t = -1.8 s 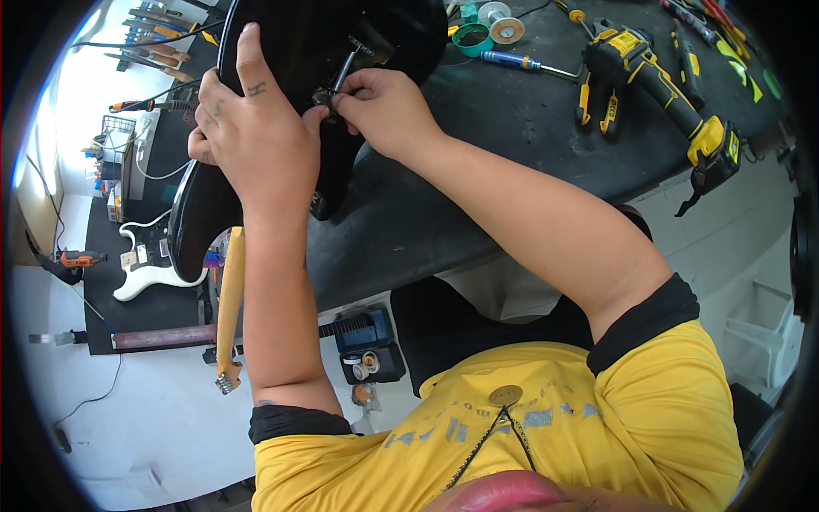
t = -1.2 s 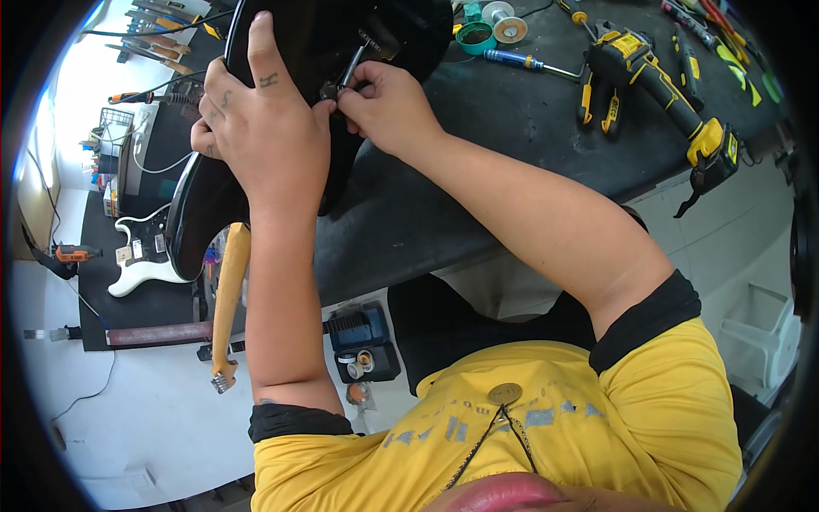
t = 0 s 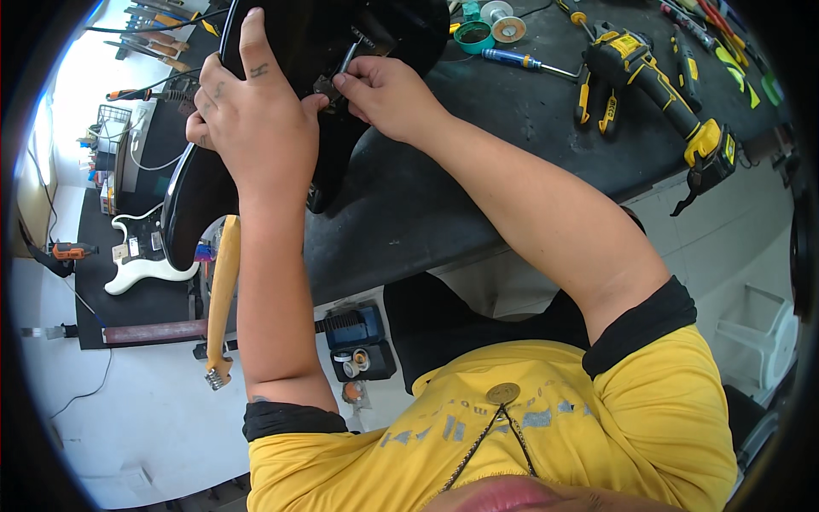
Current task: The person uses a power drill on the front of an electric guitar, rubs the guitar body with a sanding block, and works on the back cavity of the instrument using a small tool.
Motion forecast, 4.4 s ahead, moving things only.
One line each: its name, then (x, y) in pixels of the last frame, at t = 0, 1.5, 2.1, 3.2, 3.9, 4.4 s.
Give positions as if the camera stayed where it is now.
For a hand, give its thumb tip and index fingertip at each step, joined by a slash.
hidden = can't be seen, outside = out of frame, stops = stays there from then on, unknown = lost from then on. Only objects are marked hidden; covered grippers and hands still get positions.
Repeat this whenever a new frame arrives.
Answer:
left hand: (313, 86)/(265, 7) (319, 85)/(266, 5) (310, 87)/(264, 7) (307, 95)/(269, 15) (317, 88)/(275, 11) (322, 89)/(284, 10)
right hand: (336, 82)/(340, 96) (337, 60)/(341, 75) (334, 63)/(342, 79) (340, 63)/(347, 79) (336, 68)/(342, 79) (354, 56)/(356, 71)

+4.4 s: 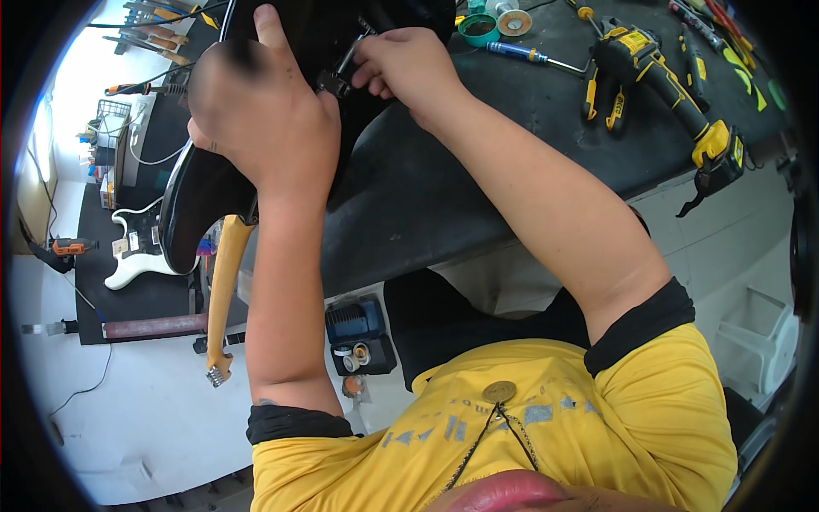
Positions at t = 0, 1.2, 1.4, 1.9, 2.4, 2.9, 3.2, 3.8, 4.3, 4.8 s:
black electric guitar: (310, 64) (299, 99) (294, 104) (305, 101) (280, 110) (284, 96) (282, 82) (289, 89) (297, 86) (297, 72)
silver tremolo spring: hidden hidden hidden (250, 235) (301, 208) (375, 176) (381, 76) (451, 159) (441, 160) (441, 160)
left hand: (322, 82)/(282, 2) (289, 91)/(258, 11) (309, 70)/(267, 8) (340, 204)/(330, 187) (285, 207)/(283, 193) (377, 183)/(376, 166) (375, 97)/(370, 84) (421, 155)/(438, 137) (268, 103)/(200, 34) (313, 86)/(244, 22)
right hand: (356, 48)/(358, 64) (404, 18)/(408, 13) (403, 4)/outside outside outside outside outside outside outside outside

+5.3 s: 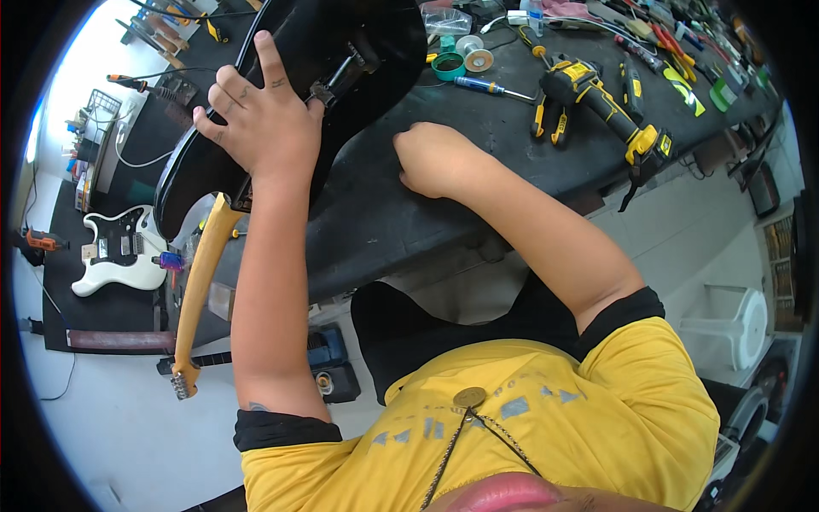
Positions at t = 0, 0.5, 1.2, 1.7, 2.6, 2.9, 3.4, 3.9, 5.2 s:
silver tremolo spring: (394, 139) (363, 118) (354, 85) (347, 87) (337, 84) (339, 84) (337, 88) (335, 90) (341, 78)
right hand: (414, 173)/(418, 161) (379, 91)/(375, 94) (357, 69)/(370, 69) (355, 67)/(362, 70) (359, 76)/(369, 62) (361, 77)/(367, 64) (358, 83)/(352, 68) (347, 84)/(344, 74) (344, 86)/(351, 73)

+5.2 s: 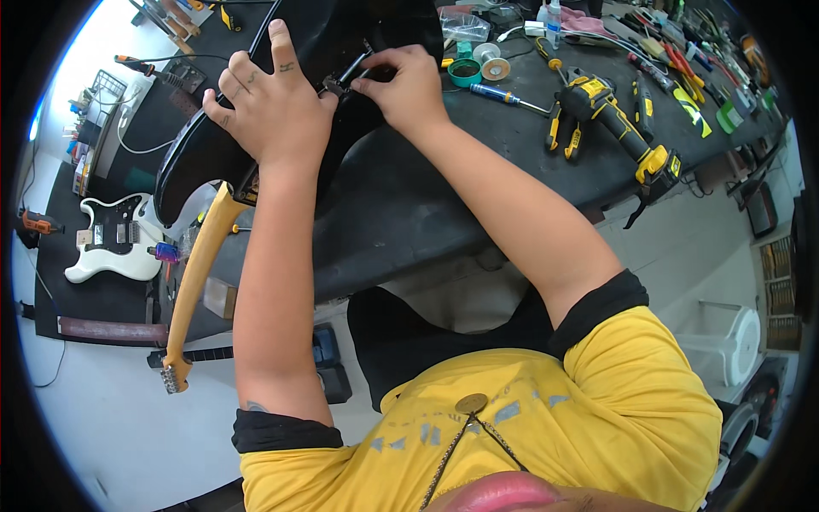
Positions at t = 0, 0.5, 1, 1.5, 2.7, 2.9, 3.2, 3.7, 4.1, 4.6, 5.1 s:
right hand: (358, 84)/(366, 71) (369, 76)/(392, 59) (368, 70)/(388, 69) (384, 61)/(387, 66) (400, 56)/(389, 69) (389, 57)/(380, 68) (381, 57)/(368, 70) (377, 60)/(367, 67) (369, 64)/(379, 68) (369, 79)/(368, 67) (359, 86)/(359, 74)

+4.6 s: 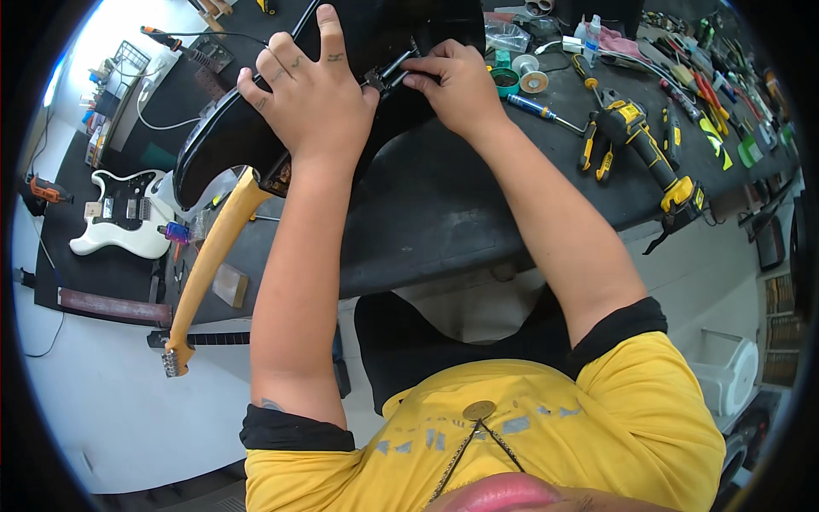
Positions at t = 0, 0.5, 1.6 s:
right hand: (408, 80)/(408, 67) (397, 85)/(397, 73) (391, 90)/(390, 85)

